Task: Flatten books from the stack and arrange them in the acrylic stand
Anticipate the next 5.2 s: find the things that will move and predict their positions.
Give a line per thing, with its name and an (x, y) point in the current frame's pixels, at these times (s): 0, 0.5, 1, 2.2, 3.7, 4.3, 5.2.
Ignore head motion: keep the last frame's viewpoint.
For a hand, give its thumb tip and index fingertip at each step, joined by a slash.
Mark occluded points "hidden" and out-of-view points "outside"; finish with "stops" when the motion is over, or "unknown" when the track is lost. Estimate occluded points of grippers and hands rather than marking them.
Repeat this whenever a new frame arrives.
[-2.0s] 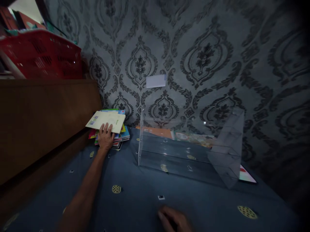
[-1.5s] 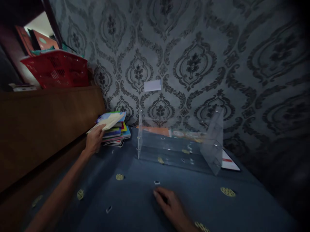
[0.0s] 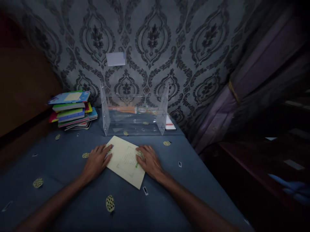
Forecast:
cream and green paperback book: (126, 160) (130, 162) (138, 168) (148, 161) stops
left hand: (109, 154)/(112, 146) (115, 149)/(119, 144) (128, 144)/(131, 141) (129, 138)/(131, 138) (142, 140)/(148, 141) (145, 139)/(152, 138) (150, 146)/(158, 147)
right hand: (138, 156)/(135, 151) (141, 156)/(137, 152) (153, 168)/(148, 166) (154, 146)/(150, 143) (155, 148)/(151, 147) (154, 143)/(149, 139) (157, 142)/(149, 137)

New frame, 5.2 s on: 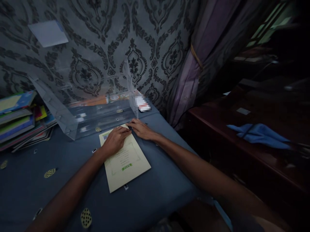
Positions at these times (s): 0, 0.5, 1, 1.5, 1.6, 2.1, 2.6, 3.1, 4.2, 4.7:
left hand: (125, 135)/(134, 134) (131, 150)/(142, 147) (139, 167)/(152, 166) (131, 175)/(148, 173) (128, 179)/(144, 176) (101, 204)/(118, 190) (98, 205)/(114, 192) (96, 203)/(114, 190) (114, 185)/(116, 168) (121, 140)/(120, 131)
right hand: (133, 128)/(124, 126) (131, 128)/(124, 127) (127, 132)/(125, 126) (127, 133)/(125, 127) (127, 133)/(125, 127) (128, 134)/(125, 128) (108, 190)/(95, 187) (101, 148)/(93, 146) (129, 133)/(124, 128) (129, 137)/(125, 130)

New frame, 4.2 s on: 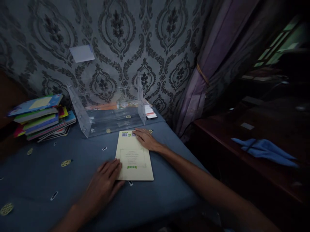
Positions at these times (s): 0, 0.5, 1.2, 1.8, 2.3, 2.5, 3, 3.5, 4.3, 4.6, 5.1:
left hand: (122, 179)/(124, 164) (129, 141)/(128, 134) (128, 140)/(128, 131) (128, 138)/(129, 131) (128, 138)/(129, 132) (129, 138)/(130, 132) (131, 136)/(132, 131) (132, 137)/(141, 131) (137, 137)/(145, 133) (137, 138)/(146, 134) (137, 141)/(145, 137)
right hand: (137, 136)/(132, 132) (136, 140)/(133, 134) (131, 142)/(127, 134) (131, 141)/(128, 134) (131, 141)/(128, 133) (131, 141)/(129, 133) (135, 140)/(133, 132) (140, 140)/(138, 132) (144, 146)/(140, 139) (144, 147)/(140, 140) (145, 154)/(141, 145)

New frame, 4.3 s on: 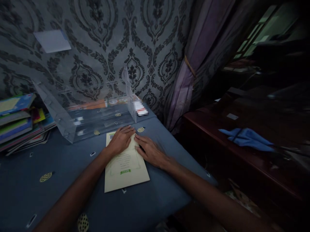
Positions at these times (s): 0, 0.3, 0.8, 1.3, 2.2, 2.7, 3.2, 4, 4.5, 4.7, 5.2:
left hand: (128, 137)/(136, 132) (128, 138)/(137, 133) (129, 142)/(137, 136) (129, 141)/(137, 136) (130, 150)/(141, 146) (132, 157)/(144, 152) (134, 164)/(146, 161) (134, 178)/(148, 172) (127, 190)/(138, 181) (119, 196)/(130, 185) (98, 210)/(113, 193)
right hand: (136, 147)/(132, 139) (136, 148)/(132, 140) (138, 156)/(133, 145) (144, 185)/(136, 155) (141, 175)/(135, 156) (140, 174)/(138, 165) (144, 174)/(140, 170) (150, 180)/(144, 174) (150, 180)/(142, 175) (150, 179)/(142, 175) (131, 195)/(121, 188)

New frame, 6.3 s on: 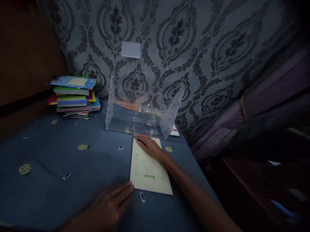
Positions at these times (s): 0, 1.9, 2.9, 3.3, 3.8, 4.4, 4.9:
cream and green paperback book: (149, 162) (159, 202) (144, 168) stops
left hand: (120, 204)/(135, 197) (131, 169)/(131, 156) (129, 158)/(131, 150) (129, 157)/(131, 148) (129, 151)/(132, 143) (129, 150)/(132, 142) (139, 150)/(142, 143)
right hand: (138, 143)/(133, 137) outside/(182, 217) (155, 197)/(145, 211) (149, 168)/(148, 155) (147, 166)/(147, 153) (147, 151)/(146, 140) (151, 148)/(148, 139)

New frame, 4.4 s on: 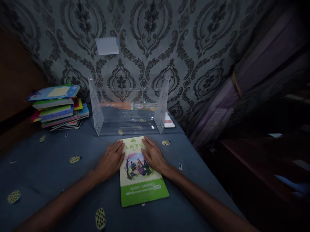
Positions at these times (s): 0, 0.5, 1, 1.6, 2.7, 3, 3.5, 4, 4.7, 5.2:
left hand: (124, 154)/(126, 144) (133, 151)/(136, 143) (145, 147)/(148, 141) (146, 145)/(149, 141) (144, 146)/(149, 142) (145, 149)/(150, 145) (146, 156)/(151, 151) (149, 169)/(155, 164) (155, 188)/(163, 182) (157, 208)/(167, 197)
right hand: (142, 150)/(141, 139) (145, 147)/(142, 137) (149, 141)/(150, 130) (154, 145)/(147, 141) (151, 156)/(144, 148) (151, 160)/(144, 151) (153, 166)/(145, 157) (158, 183)/(149, 170) (166, 208)/(156, 189) (173, 227)/(160, 207)

